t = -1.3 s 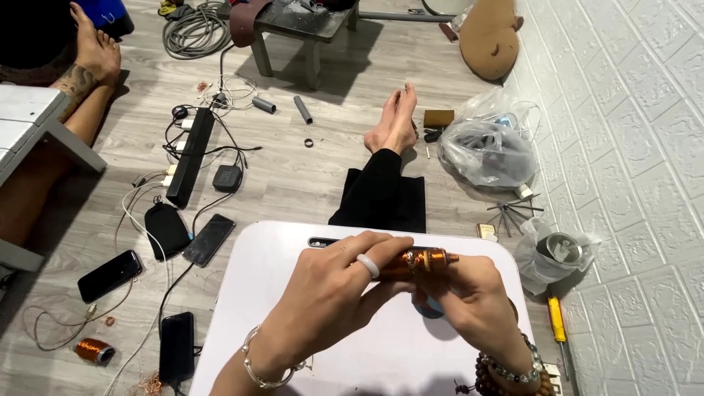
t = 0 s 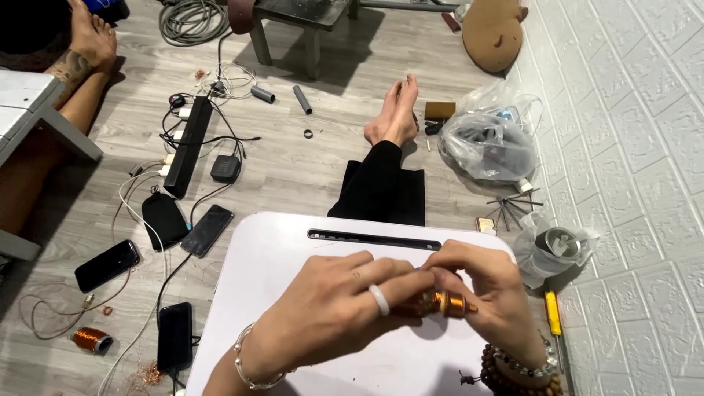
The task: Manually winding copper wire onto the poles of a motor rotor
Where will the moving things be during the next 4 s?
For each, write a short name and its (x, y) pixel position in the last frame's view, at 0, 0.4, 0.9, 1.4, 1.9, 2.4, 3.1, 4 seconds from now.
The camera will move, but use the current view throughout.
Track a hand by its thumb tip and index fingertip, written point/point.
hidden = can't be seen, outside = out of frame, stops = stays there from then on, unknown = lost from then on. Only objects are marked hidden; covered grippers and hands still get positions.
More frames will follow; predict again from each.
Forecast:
copper-wound motor rotor: (436, 303) (414, 235) (435, 295) (411, 239) (454, 316) (422, 261) (403, 245) (415, 255)
thin copper wire strand: hidden (410, 258) (435, 266) (405, 268) (443, 282) (426, 274) (405, 264) hidden
left hand: (415, 316)/(433, 273) (396, 246)/(401, 212) (414, 298)/(426, 275) (396, 253)/(398, 223) (426, 324)/(445, 294) (405, 267)/(416, 238) (384, 254)/(392, 224) (403, 264)/(404, 237)
right hand: (431, 277)/(423, 274) (414, 275)/(411, 268) (444, 263)/(437, 258) (419, 295)/(407, 286) (451, 273)/(441, 277) (437, 282)/(436, 270) (416, 290)/(406, 276) (421, 287)/(417, 280)

